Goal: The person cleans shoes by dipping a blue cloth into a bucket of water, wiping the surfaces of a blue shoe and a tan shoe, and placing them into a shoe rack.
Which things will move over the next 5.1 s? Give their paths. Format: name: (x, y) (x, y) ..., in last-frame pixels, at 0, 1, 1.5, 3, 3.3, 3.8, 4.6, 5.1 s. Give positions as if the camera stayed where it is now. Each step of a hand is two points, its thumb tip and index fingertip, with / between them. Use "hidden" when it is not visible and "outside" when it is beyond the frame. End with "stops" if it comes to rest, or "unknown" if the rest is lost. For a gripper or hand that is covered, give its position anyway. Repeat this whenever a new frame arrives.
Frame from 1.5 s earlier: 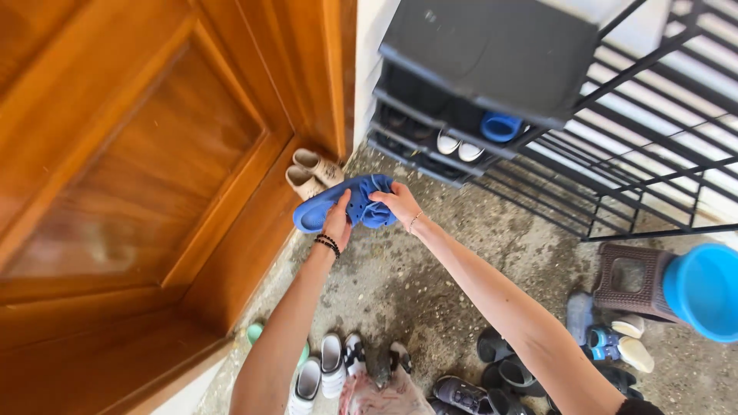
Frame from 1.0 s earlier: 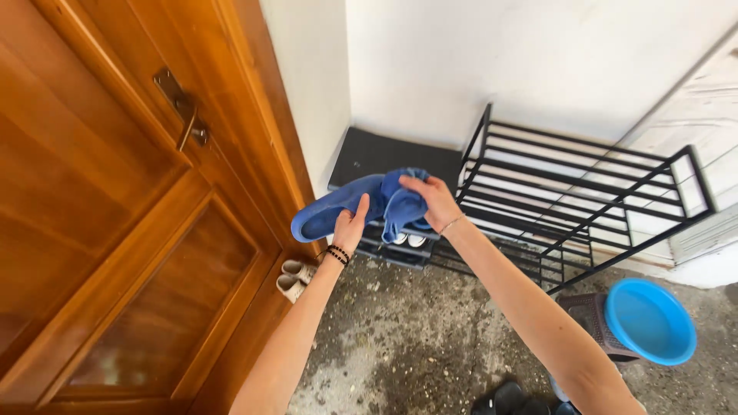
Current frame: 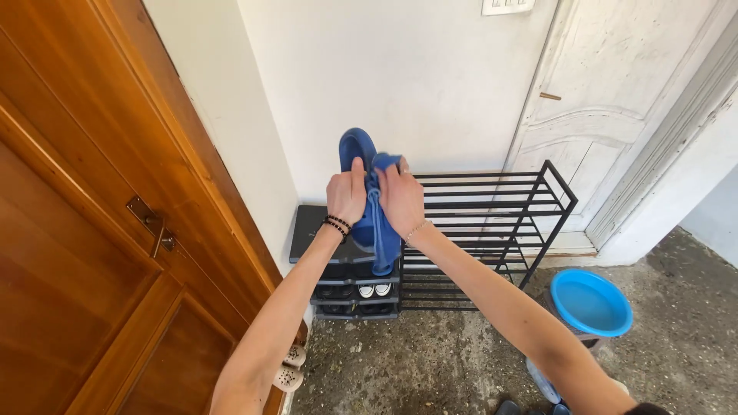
blue slide sandal: (364, 190) (360, 186) (353, 191) (338, 187) (361, 182) (379, 162) (387, 142) (372, 183)
blue cloth: (384, 213) (380, 203) (372, 173) (374, 231) (405, 184) (388, 153) (411, 153) (431, 147)
left hand: (355, 159)/(367, 190) (348, 156)/(353, 192) (338, 153)/(343, 193) (309, 157)/(319, 194) (355, 131)/(364, 172) (359, 132)/(384, 155) (383, 140)/(383, 151) (358, 161)/(349, 173)
right hand: (374, 170)/(386, 179) (357, 196)/(370, 208) (350, 155)/(363, 161) (358, 223)/(376, 223) (389, 162)/(400, 171) (369, 156)/(385, 163) (412, 150)/(414, 141) (457, 95)/(418, 112)

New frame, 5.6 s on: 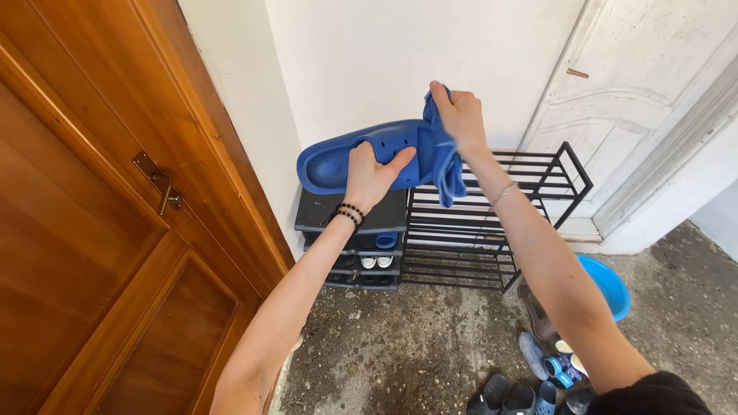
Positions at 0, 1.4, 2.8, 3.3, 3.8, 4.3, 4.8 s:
blue slide sandal: (369, 152) (376, 154) (386, 139) (379, 156) (366, 128) (387, 114) (371, 124)
blue cloth: (444, 148) (442, 159) (407, 143) (421, 206) (413, 228) (446, 150) (439, 176)
left hand: (410, 147)/(381, 168) (415, 158)/(387, 178) (362, 120)/(366, 127) (350, 133)/(353, 142) (330, 110)/(336, 121) (355, 106)/(357, 117) (348, 101)/(353, 113)
right hand: (432, 85)/(441, 118) (440, 100)/(445, 133) (388, 138)/(404, 144) (407, 196)/(413, 204) (404, 207)/(403, 211) (449, 139)/(459, 127) (466, 144)/(440, 171)

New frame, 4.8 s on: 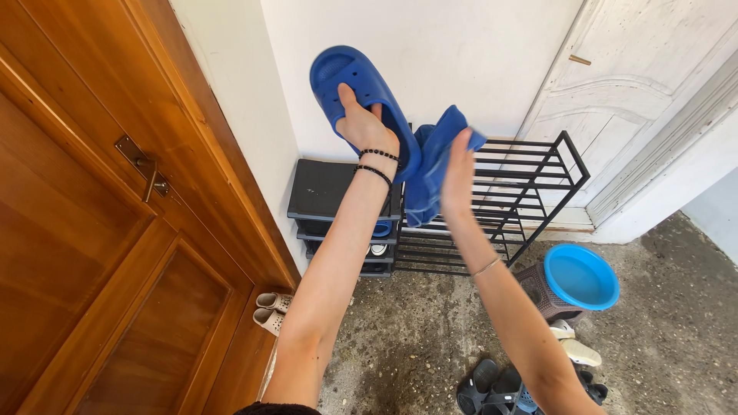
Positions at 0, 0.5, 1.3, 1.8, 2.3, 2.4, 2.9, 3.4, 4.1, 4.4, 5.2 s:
blue slide sandal: (367, 108) (393, 126) (371, 198) (369, 220) (359, 244) (359, 247) (357, 245) (358, 236) (360, 236) stops
blue cloth: (436, 165) (423, 180) (424, 239) (398, 261) (384, 278) (382, 278) (368, 274) (367, 254) (365, 249) (371, 251) (455, 253)
left hand: (342, 84)/(348, 97) (381, 96)/(379, 111) (382, 214)/(371, 201) (374, 247)/(358, 247) (362, 268)/(350, 269) (359, 270)/(346, 271) (353, 264)/(345, 264) (353, 242)/(347, 240) (357, 240)/(349, 238) (356, 249)/(356, 253) (451, 247)/(446, 249)
right hand: (465, 132)/(437, 160) (431, 134)/(426, 172) (398, 228)/(404, 227) (380, 245)/(386, 247) (365, 265)/(373, 270) (364, 267)/(372, 272) (354, 264)/(368, 267) (360, 241)/(371, 244) (365, 238)/(372, 237) (368, 239)/(375, 244) (452, 245)/(456, 247)

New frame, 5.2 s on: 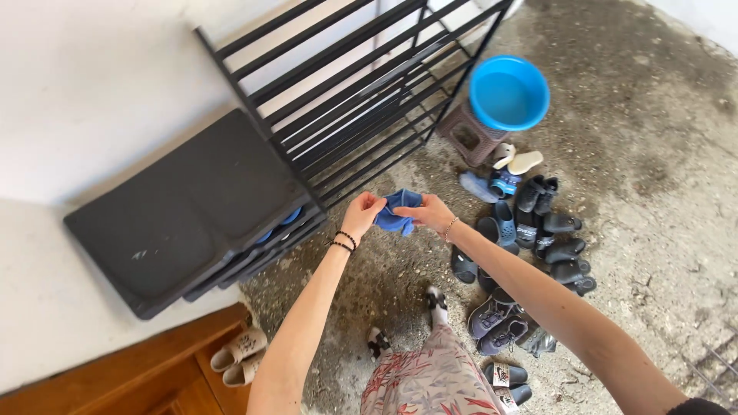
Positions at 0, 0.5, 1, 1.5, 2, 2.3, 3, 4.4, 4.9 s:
blue cloth: (398, 212) (497, 161) (544, 120) (531, 99) (518, 97) (497, 113) (493, 113) (497, 112) (508, 107)
left hand: (385, 201)/(380, 206) (491, 162)/(482, 152) (518, 113)/(512, 110) (511, 87)/(507, 84) (493, 103)/(495, 100) (483, 119)/(488, 116) (495, 104)/(494, 111) (487, 121)/(488, 123) (515, 113)/(510, 116)
right hand: (393, 215)/(398, 208) (514, 157)/(504, 153) (580, 120)/(586, 114) (574, 95)/(567, 95) (553, 101)/(547, 99) (512, 128)/(505, 126) (485, 110)/(491, 117) (503, 106)/(500, 108) (516, 91)/(508, 94)

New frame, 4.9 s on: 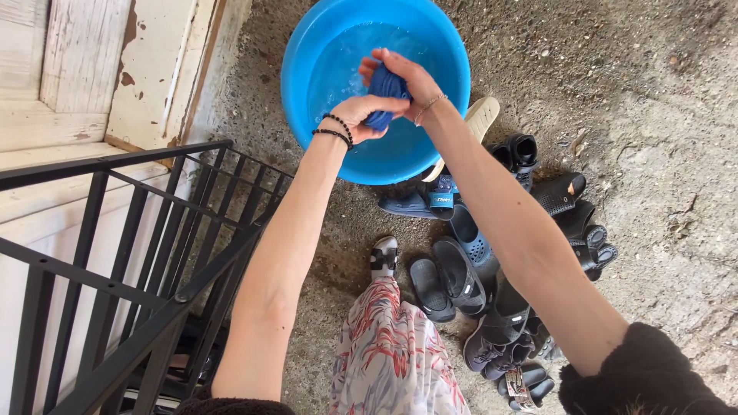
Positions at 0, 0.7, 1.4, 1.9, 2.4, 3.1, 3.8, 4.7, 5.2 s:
blue cloth: (386, 92) (392, 89) (389, 75) (389, 30) (547, 51) hidden hidden outside outside
left hand: (405, 106)/(401, 97) (403, 97)/(389, 109) (397, 84)/(383, 92) (378, 54)/(361, 18) outside unknown
right hand: (383, 52)/(371, 54) (388, 8)/(393, 44) outside/(393, 21) outside outside unknown

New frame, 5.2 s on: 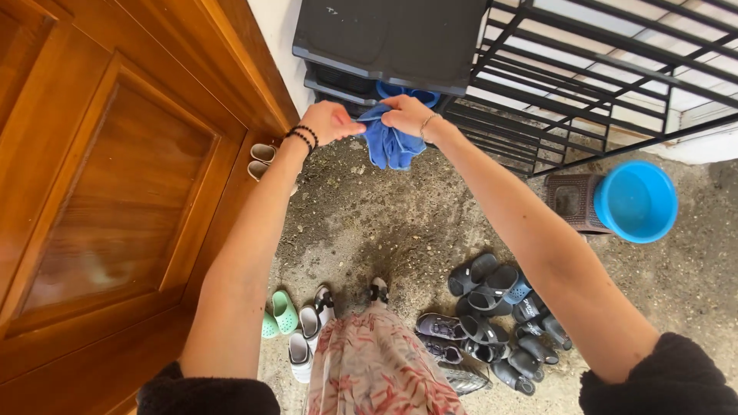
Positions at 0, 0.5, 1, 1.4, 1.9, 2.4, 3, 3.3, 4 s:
blue cloth: (391, 136) (349, 174) (329, 183) (328, 184) (365, 175) (513, 76) outside hidden hidden
tan clog: (263, 173) (263, 173) (290, 177) (290, 180) (333, 179) (443, 60) hidden hidden hidden
left hand: (366, 132)/(352, 129) (306, 163)/(303, 163) (303, 182)/(288, 165) (289, 177)/(288, 175) (331, 172)/(328, 175) (418, 43)/(409, 48) unknown
right hand: (382, 125)/(371, 117) (344, 162)/(339, 158) (322, 176)/(315, 168) (323, 179)/(318, 175) (358, 173)/(355, 165) (517, 58)/(521, 36) outside unknown

